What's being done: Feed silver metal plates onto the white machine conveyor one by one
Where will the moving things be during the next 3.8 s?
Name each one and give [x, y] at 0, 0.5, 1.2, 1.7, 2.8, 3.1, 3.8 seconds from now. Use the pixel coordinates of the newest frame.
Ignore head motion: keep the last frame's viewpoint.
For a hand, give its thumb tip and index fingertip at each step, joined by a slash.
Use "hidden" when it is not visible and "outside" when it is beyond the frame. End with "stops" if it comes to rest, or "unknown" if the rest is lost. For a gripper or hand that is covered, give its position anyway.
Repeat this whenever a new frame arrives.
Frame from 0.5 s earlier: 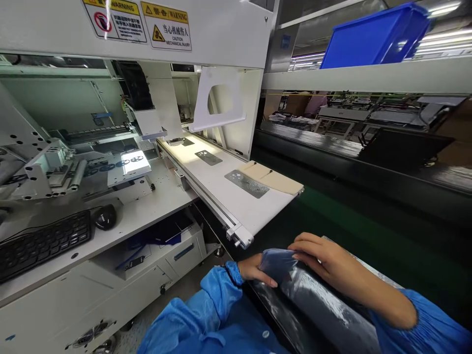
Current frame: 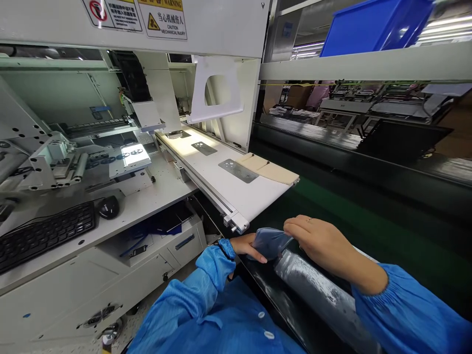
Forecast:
bunch of silver metal plates: [271, 243] [277, 238] [281, 231] [286, 231] [283, 230] [287, 227] [285, 225]
clear plastic sleeve: [271, 243] [277, 238] [281, 229] [287, 227] [286, 222] [291, 218] [295, 215]
left hand: [268, 265]/[283, 254] [270, 259]/[275, 245] [279, 252]/[280, 235] [284, 244]/[283, 237] [287, 241]/[284, 225] [285, 234]/[286, 229] [287, 243]/[285, 223]
right hand: [298, 229]/[287, 237] [294, 225]/[287, 230] [301, 217]/[295, 218] [307, 212]/[301, 214] [306, 211]/[300, 214] [306, 204]/[305, 210] [301, 207]/[294, 213]

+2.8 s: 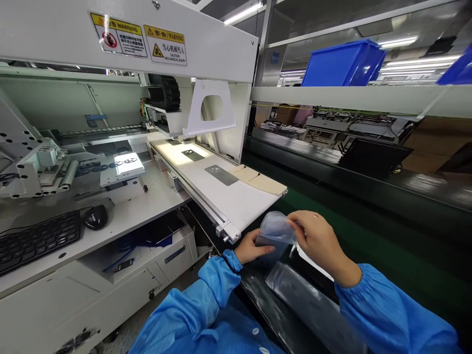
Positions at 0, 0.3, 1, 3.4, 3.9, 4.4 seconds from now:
bunch of silver metal plates: [274, 239] [277, 236] [275, 234] [266, 236] [268, 237] [284, 246]
clear plastic sleeve: [276, 231] [280, 227] [284, 224] hidden hidden hidden
left hand: [277, 249]/[275, 234] [275, 242]/[276, 238] [278, 251]/[275, 232] [274, 254]/[267, 244] [277, 251]/[271, 247] [288, 257]/[293, 259]

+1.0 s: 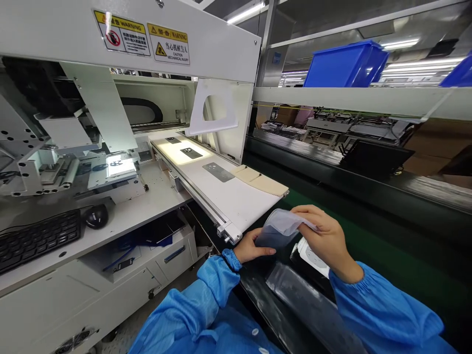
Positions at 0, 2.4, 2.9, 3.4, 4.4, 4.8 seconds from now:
silver metal plate: hidden hidden hidden hidden [297, 255] [308, 221]
bunch of silver metal plates: [275, 234] [266, 236] [269, 237] [284, 247] [285, 253] [277, 261]
left hand: [278, 252]/[275, 232] [274, 254]/[267, 244] [277, 252]/[271, 247] [289, 258]/[293, 259] [291, 246]/[293, 237] [280, 253]/[290, 258]

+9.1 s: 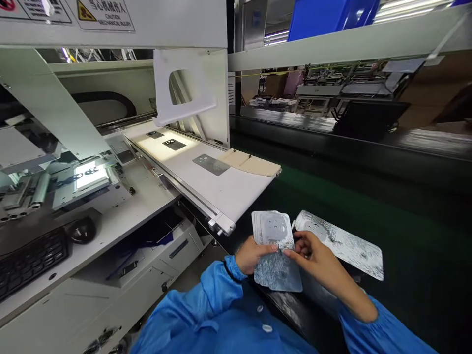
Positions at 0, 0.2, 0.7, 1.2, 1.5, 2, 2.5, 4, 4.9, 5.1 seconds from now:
bunch of silver metal plates: [276, 251] [280, 246] [290, 243] [296, 239] [301, 239] [307, 241] [311, 238] [336, 241] [334, 238] [334, 238]
left hand: [280, 248]/[281, 237] [272, 238]/[276, 235] [290, 239]/[289, 230] [289, 234]/[289, 229] [295, 237]/[291, 228] [297, 235]/[294, 229] [296, 229]/[294, 227] [315, 255]/[325, 226] [268, 249]/[268, 244] [270, 251]/[270, 245]
right hand: [282, 247]/[290, 237] [287, 246]/[300, 249] [306, 244]/[302, 240] [311, 237]/[314, 229] [318, 237]/[318, 225] [324, 239]/[321, 227] [332, 235]/[329, 225] [357, 267]/[347, 243] unknown

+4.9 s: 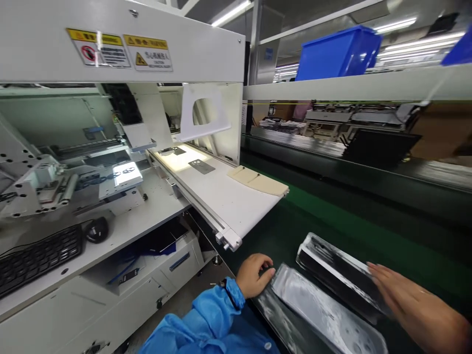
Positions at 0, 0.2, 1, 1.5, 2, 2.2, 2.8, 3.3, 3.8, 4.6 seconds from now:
silver metal plate: hidden [304, 215] [230, 185] [232, 183] [228, 182] stops
bunch of silver metal plates: [324, 312] [324, 312] [324, 312] [324, 312] [324, 312] [324, 312] [313, 296] [319, 299] [286, 263] [258, 251]
clear plastic sleeve: [324, 312] [324, 312] [324, 312] [324, 312] [324, 312] [324, 312] [309, 306] [315, 309] [284, 267] [266, 254]
left hand: [272, 271]/[272, 266] [274, 274]/[275, 267] [270, 276]/[275, 270] [271, 276]/[276, 270] [270, 273]/[273, 268] [274, 278]/[273, 272] [288, 308]/[283, 285] [288, 308]/[283, 286] [289, 290]/[297, 272] [266, 265]/[269, 258]

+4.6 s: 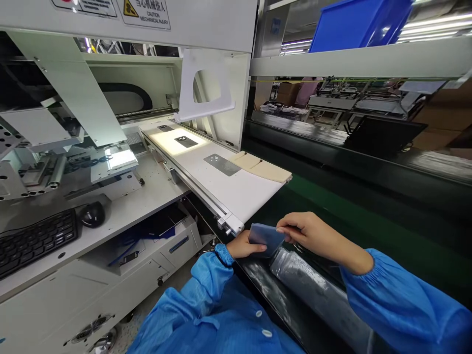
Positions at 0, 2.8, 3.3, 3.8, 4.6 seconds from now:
bunch of silver metal plates: [267, 239] [270, 237] [275, 246] [339, 302] [295, 248]
left hand: [268, 250]/[270, 243] [284, 254]/[276, 247] [289, 263]/[280, 252] [312, 291]/[326, 301] [298, 256]/[314, 253]

